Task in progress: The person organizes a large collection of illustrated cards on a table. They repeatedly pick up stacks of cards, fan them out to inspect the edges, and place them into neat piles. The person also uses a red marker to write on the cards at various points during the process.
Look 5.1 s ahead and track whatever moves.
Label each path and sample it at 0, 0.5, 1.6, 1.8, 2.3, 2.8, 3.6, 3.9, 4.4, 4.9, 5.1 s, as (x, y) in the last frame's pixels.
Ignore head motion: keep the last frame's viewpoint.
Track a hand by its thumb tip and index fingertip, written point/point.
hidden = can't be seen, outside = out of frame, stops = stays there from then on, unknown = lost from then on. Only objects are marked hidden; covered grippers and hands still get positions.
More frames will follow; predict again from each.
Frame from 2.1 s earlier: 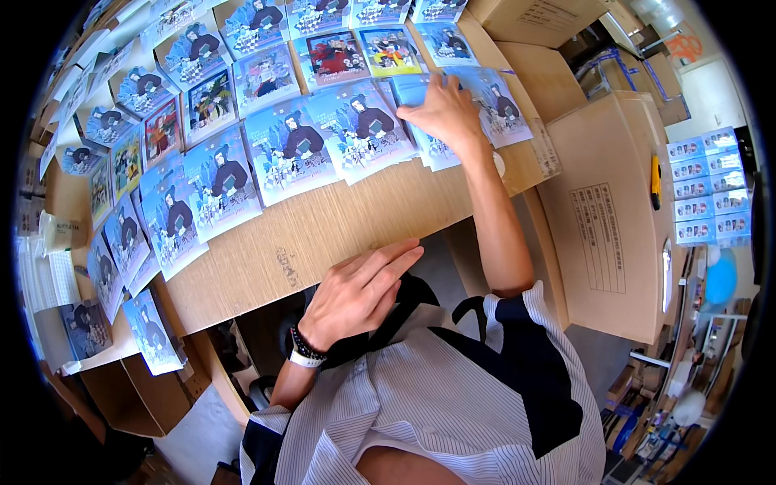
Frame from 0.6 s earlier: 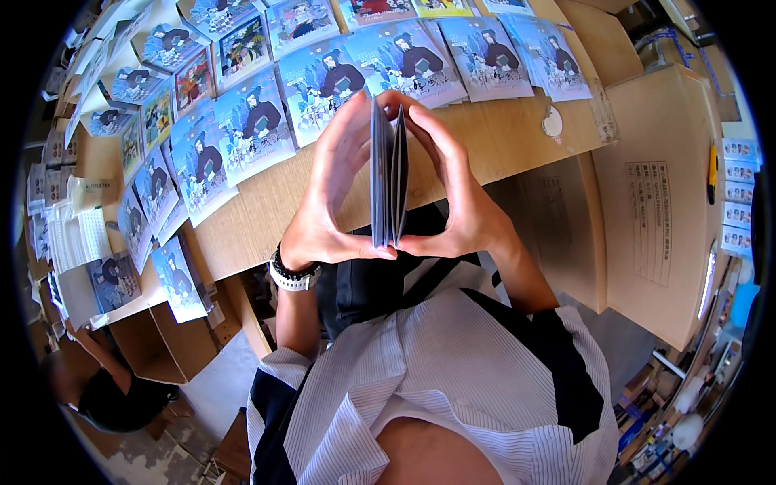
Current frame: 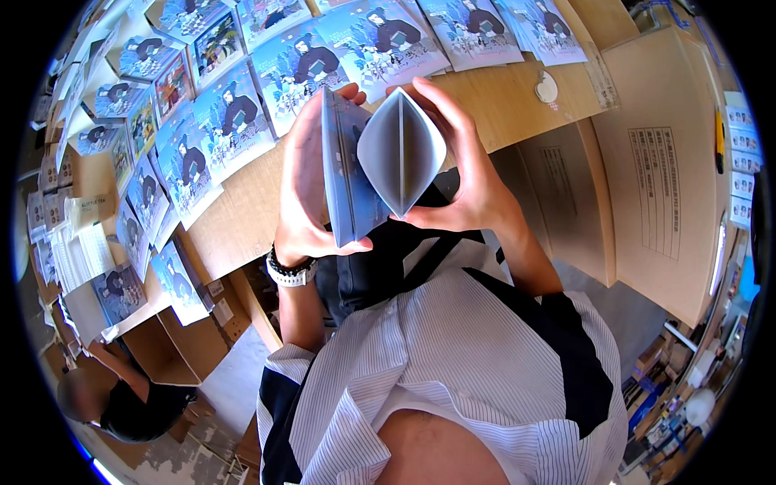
stack of blue illustrated card sleeves: (378, 164) (370, 168) (360, 195) (359, 193) (359, 194) (350, 193) (368, 173) (372, 177) (362, 176) (353, 175) (348, 172)
left hand: (375, 259)/(316, 93) (383, 266)/(325, 91) (382, 267)/(288, 109) (379, 266)/(287, 110) (377, 270)/(290, 111) (369, 286)/(297, 120) (390, 250)/(350, 124) (413, 250)/(363, 134) (394, 252)/(333, 136) (341, 262)/(324, 134) (321, 243)/(319, 130)
right hand: (397, 217)/(414, 84) (383, 234)/(392, 96) (393, 246)/(402, 119) (394, 245)/(403, 119) (392, 246)/(401, 121) (384, 245)/(385, 123) (380, 237)/(383, 113) (377, 237)/(385, 113) (373, 238)/(387, 115) (368, 232)/(383, 117) (360, 230)/(377, 117)

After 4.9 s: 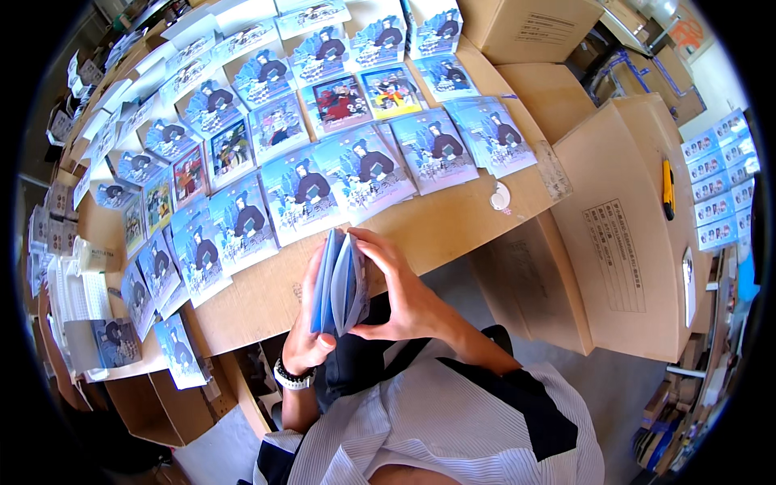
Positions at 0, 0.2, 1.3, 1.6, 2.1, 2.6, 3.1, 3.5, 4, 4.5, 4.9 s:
stack of blue illustrated card sleeves: (339, 283) (336, 280) (345, 288) (345, 286) (352, 284) (361, 288) (342, 290) (438, 153) (435, 144) stops
left hand: (330, 345)/(317, 247) (316, 330)/(314, 245) (321, 305)/(321, 270) (316, 312)/(342, 288) (318, 306)/(335, 292) (324, 310)/(340, 284) (323, 306)/(311, 266) (352, 298)/(342, 251) (363, 215)/(381, 188) (343, 218)/(330, 183) (342, 218)/(327, 184)
right hand: (351, 326)/(361, 241) (345, 325)/(357, 241) (348, 326)/(365, 249) (349, 332)/(348, 258) (352, 327)/(343, 283) (354, 329)/(348, 293) (345, 334)/(353, 262) (423, 191)/(464, 135) (396, 196)/(399, 165) (378, 208)/(357, 181) (377, 203)/(358, 177)

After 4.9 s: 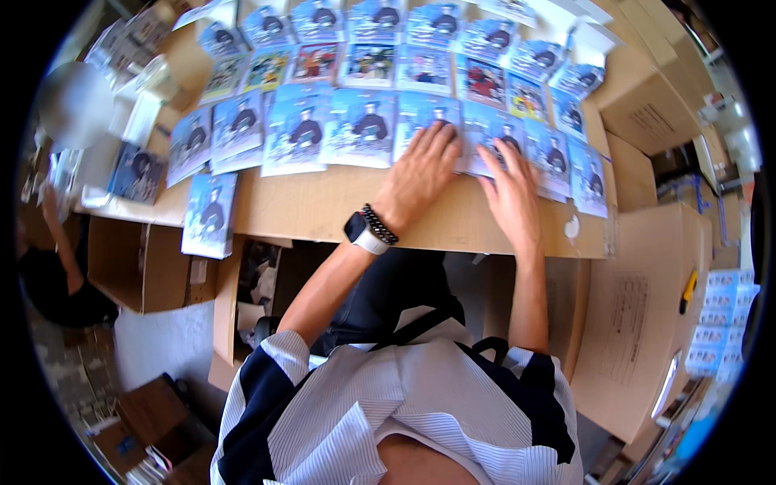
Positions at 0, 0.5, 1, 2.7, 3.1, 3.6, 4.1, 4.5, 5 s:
stack of blue illustrated card sleeves: (210, 215) (214, 213) (248, 250) (405, 217) (376, 203) (372, 205) (394, 209) (400, 212) (390, 221)
blue illustrated card sleeve: hidden hidden hidden hidden (423, 226) (432, 230) (593, 175) (591, 182) (591, 182)
left hand: (453, 173)/(460, 139) (208, 219)/(183, 209) (235, 271)/(236, 268) (394, 277)/(403, 201) (387, 265)/(397, 208) (380, 250)/(395, 225) (384, 246)/(394, 226) (398, 256)/(412, 233) (408, 267)/(421, 239)
right hand: (484, 179)/(485, 150) (362, 272)/(349, 255) (257, 272)/(267, 239) (411, 275)/(469, 179) (404, 272)/(465, 192) (406, 273)/(477, 201) (592, 172)/(632, 165) (405, 254)/(457, 175) (419, 257)/(485, 177)

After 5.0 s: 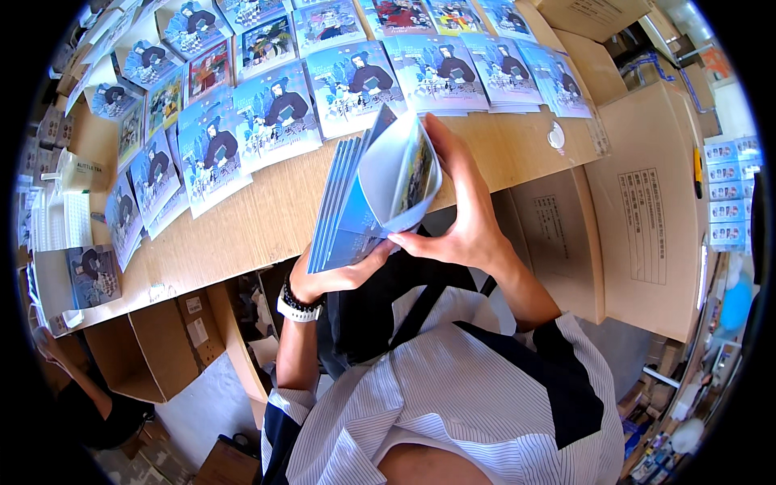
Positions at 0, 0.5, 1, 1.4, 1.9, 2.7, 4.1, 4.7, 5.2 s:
stack of blue illustrated card sleeves: (346, 206) (353, 199) (285, 224) (140, 324) (164, 325) (172, 364) (175, 346) (161, 335) (168, 330)
blue illustrated card sleeve: (400, 172) (423, 178) (374, 142) (159, 127) (152, 178) stops
blue illustrated card sleeve: hidden hidden hidden hidden hidden hidden (230, 384) outside hidden
left hand: (386, 251)/(389, 213) (383, 239)/(384, 205) (317, 259)/(302, 225) (172, 333)/(150, 330) (225, 339)/(207, 325) (208, 377)/(184, 367) (222, 377)/(206, 359) (179, 364)/(154, 338) (189, 358)/(168, 334)
right hand: (393, 238)/(433, 113) (396, 234)/(446, 118) (371, 117)/(388, 77) (144, 98)/(151, 89) (205, 360)/(97, 272) (185, 324)/(88, 272) (245, 357)/(140, 386) (327, 52)/outside (278, 183)/(291, 127)

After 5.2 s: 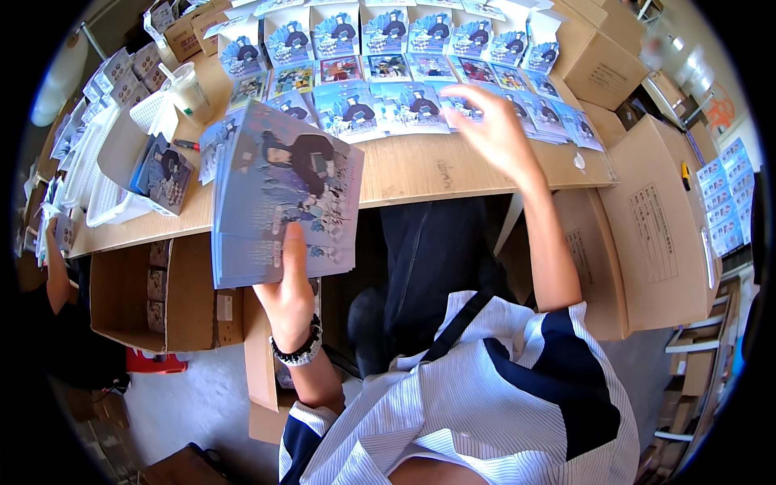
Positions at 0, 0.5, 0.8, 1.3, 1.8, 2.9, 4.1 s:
stack of blue illustrated card sleeves: (286, 196) (338, 206) (326, 215) (322, 211) (272, 207) (299, 224) (313, 229)
blue illustrated card sleeve: hidden (353, 189) (441, 113) (469, 101) (357, 62) (349, 103) (349, 103)
left hand: (292, 231)/(276, 206) (358, 243)/(344, 214) (339, 244)/(328, 219) (332, 236)/(317, 209) (276, 223)/(254, 201) (317, 237)/(302, 209) (348, 239)/(334, 207)
right hand: (437, 118)/(443, 98) (368, 259)/(374, 122) (414, 167)/(504, 67) (445, 144)/(542, 65) (336, 79)/(396, 46) (379, 230)/(451, 86) (388, 267)/(415, 142)

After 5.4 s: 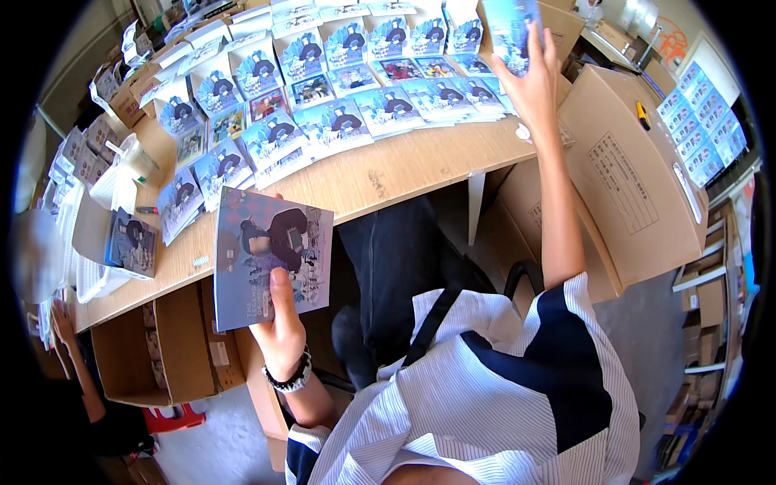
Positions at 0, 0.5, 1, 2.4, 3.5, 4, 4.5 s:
stack of blue illustrated card sleeves: (274, 257) (286, 250) (311, 221) hidden hidden hidden hidden
stack of blue illustrated card sleeves: (517, 97) (517, 97) (517, 97) (517, 97) (513, 104) (524, 96) (464, 102)
blue illustrated card sleeve: (513, 30) (517, 95) (517, 95) (517, 95) hidden hidden hidden
left hand: (275, 273)/(261, 247) (286, 269)/(276, 247) (333, 271)/(312, 236) (157, 212)/(145, 201) (487, 118)/(487, 108) (486, 115)/(487, 108) (459, 137)/(420, 99)
right hand: (489, 61)/(533, 23) (373, 213)/(357, 146) (325, 275)/(338, 154) (484, 125)/(479, 98) (504, 101)/(511, 108) (519, 93)/(519, 94) (463, 137)/(472, 113)

